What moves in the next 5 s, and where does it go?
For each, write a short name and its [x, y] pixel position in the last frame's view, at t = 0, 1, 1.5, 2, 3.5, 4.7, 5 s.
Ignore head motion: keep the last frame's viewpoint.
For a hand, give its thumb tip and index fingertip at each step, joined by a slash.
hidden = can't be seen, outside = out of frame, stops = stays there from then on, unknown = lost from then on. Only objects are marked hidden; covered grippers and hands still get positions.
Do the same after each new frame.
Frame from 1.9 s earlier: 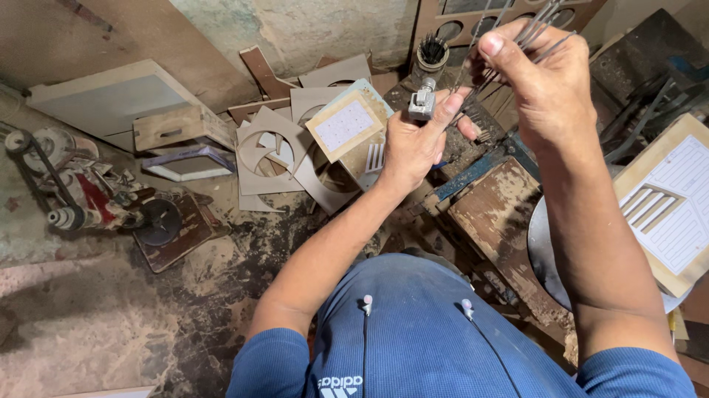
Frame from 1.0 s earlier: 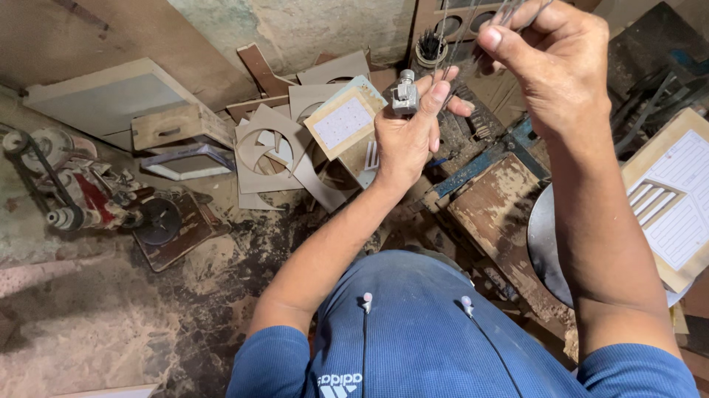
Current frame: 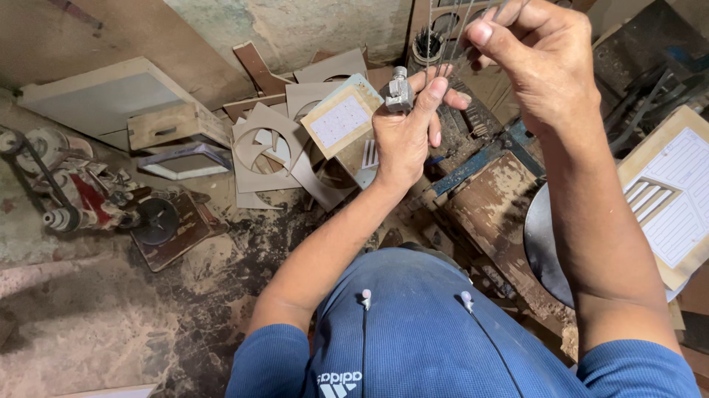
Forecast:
metal blade clamp with dark shaft: [399, 94] [407, 116] [378, 106] [409, 91] [366, 110] [407, 152] [391, 119]
bundle of thin saw blades: [456, 39] [464, 50] [399, 41] [468, 19] hidden hidden hidden
left hand: [439, 83]/[446, 68] [443, 114]/[450, 96] [402, 97]/[424, 100] [438, 88]/[452, 85] [388, 98]/[397, 93] [435, 157]/[438, 154] [426, 126]/[436, 110]
right hand: [481, 32]/[483, 47] [518, 3]/[518, 7] outside [459, 28]/[461, 16] [439, 95]/[423, 114] [429, 172]/[421, 165] [435, 172]/[424, 162]

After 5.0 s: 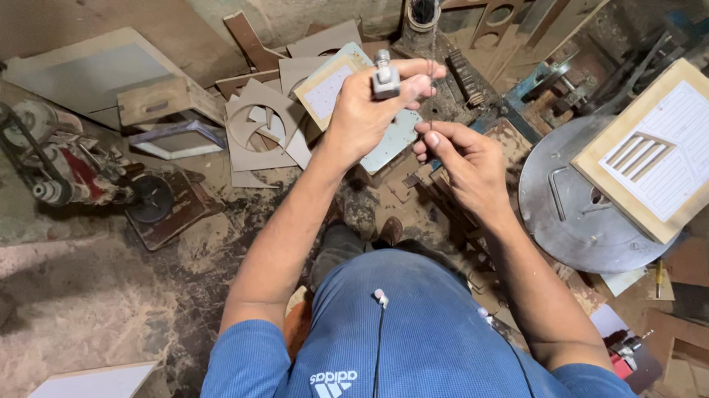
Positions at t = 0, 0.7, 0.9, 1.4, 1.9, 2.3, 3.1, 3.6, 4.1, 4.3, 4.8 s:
metal blade clamp with dark shaft: [384, 81] [395, 138] [427, 156] [444, 160] [457, 159] [454, 156] [451, 155] [448, 164] [450, 164] [452, 170] [453, 184]
single thin saw blade: [430, 72] [463, 127] [475, 131] [486, 134] [491, 131] [489, 127] [492, 123] [493, 128] [494, 130] [501, 127] [530, 107]
left hand: [423, 87]/[434, 70] [405, 148]/[394, 155] [419, 167]/[415, 181] [435, 175]/[439, 179] [442, 169]/[453, 185] [429, 150]/[458, 164] [443, 169]/[449, 176] [435, 177]/[449, 173] [439, 176]/[446, 183] [438, 181]/[455, 187] [443, 189]/[460, 204]
right hand: [433, 139]/[421, 130] [450, 139]/[450, 127] [464, 142]/[473, 132] [472, 145]/[480, 139] [475, 143]/[481, 142] [471, 143]/[480, 142] [469, 145]/[476, 145] [490, 147]/[473, 152] [468, 154]/[472, 157] [490, 160]/[473, 154] [474, 174]/[451, 195]

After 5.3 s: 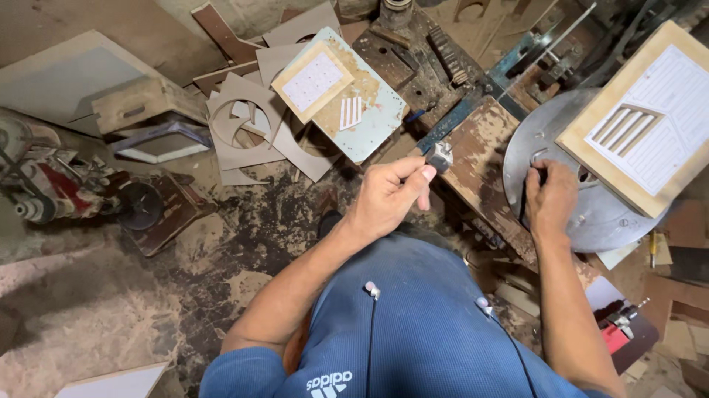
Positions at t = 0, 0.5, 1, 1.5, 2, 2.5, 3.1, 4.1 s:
metal blade clamp with dark shaft: [440, 157] [448, 173] [453, 177] [449, 177] [394, 159] [403, 165] [405, 190] [330, 201]
single thin saw blade: [515, 77] [536, 115] [554, 117] [547, 115] [417, 48] [408, 52] [433, 70] [295, 122]
L-shaped Allen key: [531, 175] [486, 133] [490, 136] [488, 138] [470, 173] [450, 175] [448, 210] [355, 214]
left hand: [430, 171]/[439, 176] [435, 185]/[439, 195] [442, 189]/[442, 200] [438, 189]/[444, 189] [375, 166]/[399, 189] [385, 177]/[416, 192] [385, 196]/[422, 210] [363, 220]/[360, 200]
right hand: [531, 170]/[541, 164] [476, 175]/[472, 157] [474, 170]/[473, 164] [468, 168]/[469, 167] [483, 167]/[465, 166] [473, 172]/[453, 169] [445, 224]/[433, 231] [363, 232]/[373, 234]

